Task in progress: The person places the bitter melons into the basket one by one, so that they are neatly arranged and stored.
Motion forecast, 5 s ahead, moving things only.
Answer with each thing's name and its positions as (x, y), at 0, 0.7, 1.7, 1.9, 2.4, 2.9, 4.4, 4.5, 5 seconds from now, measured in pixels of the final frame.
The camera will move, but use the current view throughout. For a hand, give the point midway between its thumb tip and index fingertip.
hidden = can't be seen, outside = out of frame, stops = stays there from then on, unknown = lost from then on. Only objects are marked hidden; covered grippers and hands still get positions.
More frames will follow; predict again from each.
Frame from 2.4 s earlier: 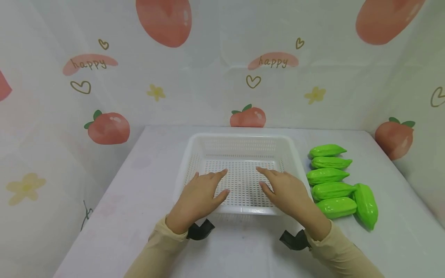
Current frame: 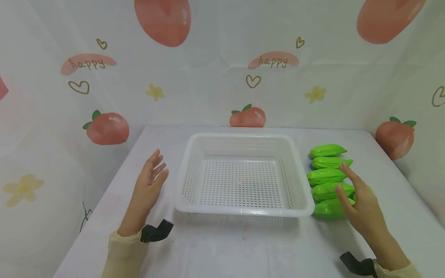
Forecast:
left hand: (161, 160) (172, 166) (182, 173) stops
right hand: (340, 176) (338, 193) (343, 200) (343, 200) (341, 203) (341, 202) (333, 218) (334, 220) (342, 219)

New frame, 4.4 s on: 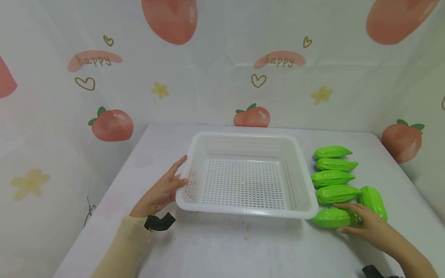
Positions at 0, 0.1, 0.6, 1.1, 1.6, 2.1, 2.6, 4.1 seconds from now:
green bitter melon: (336, 218) (336, 218) (338, 219) (348, 211) (352, 180) (331, 146) (286, 131) (222, 170)
right hand: (337, 220) (338, 222) (346, 222) (353, 210) (358, 177) (345, 136) (296, 117) (221, 157)

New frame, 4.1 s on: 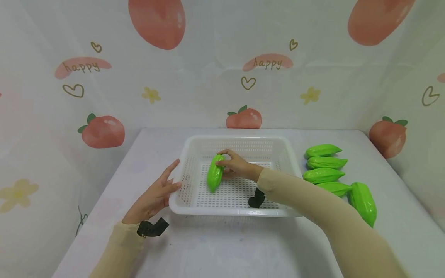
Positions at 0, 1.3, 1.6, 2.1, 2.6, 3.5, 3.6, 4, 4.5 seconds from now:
green bitter melon: (216, 172) (202, 174) stops
right hand: (214, 160) (205, 165) (204, 165) (203, 165) (203, 165) (204, 164) (204, 164) (210, 156) (240, 123)

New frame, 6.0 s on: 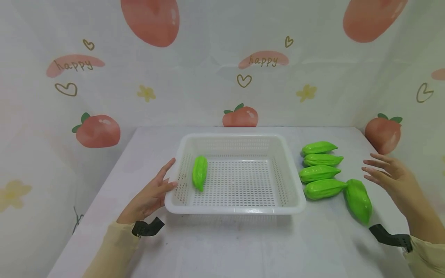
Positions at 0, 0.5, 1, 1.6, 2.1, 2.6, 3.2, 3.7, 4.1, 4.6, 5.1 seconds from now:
green bitter melon: (359, 201) (359, 201) (359, 201) (358, 201) (360, 198) (365, 178) (335, 149) (295, 138) (265, 141) (243, 150) (232, 163)
right hand: (371, 164) (375, 184) (365, 185) (360, 186) (360, 183) (367, 164) (344, 138) (301, 126) (269, 130) (244, 139) (230, 153)

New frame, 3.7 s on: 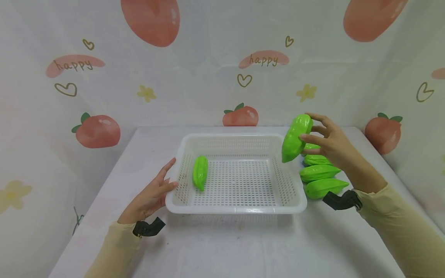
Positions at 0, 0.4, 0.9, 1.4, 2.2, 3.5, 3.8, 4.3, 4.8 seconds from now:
green bitter melon: (297, 137) (266, 141) (244, 149) (233, 163) (219, 171) (216, 173) stops
right hand: (302, 125) (270, 130) (245, 139) (231, 152) (216, 160) (213, 162) stops

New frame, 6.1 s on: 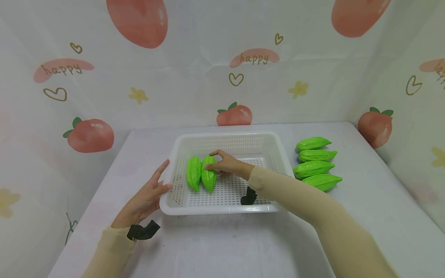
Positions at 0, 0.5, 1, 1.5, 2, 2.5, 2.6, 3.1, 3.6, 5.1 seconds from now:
green bitter melon: (321, 181) (321, 181) (321, 181) (321, 181) (321, 181) (321, 181) (321, 181) (321, 181) (321, 181) (306, 191)
right hand: (205, 162) (207, 159) (211, 150) (230, 131) (274, 113) (321, 125) (324, 133) (325, 164) (324, 171) (307, 185)

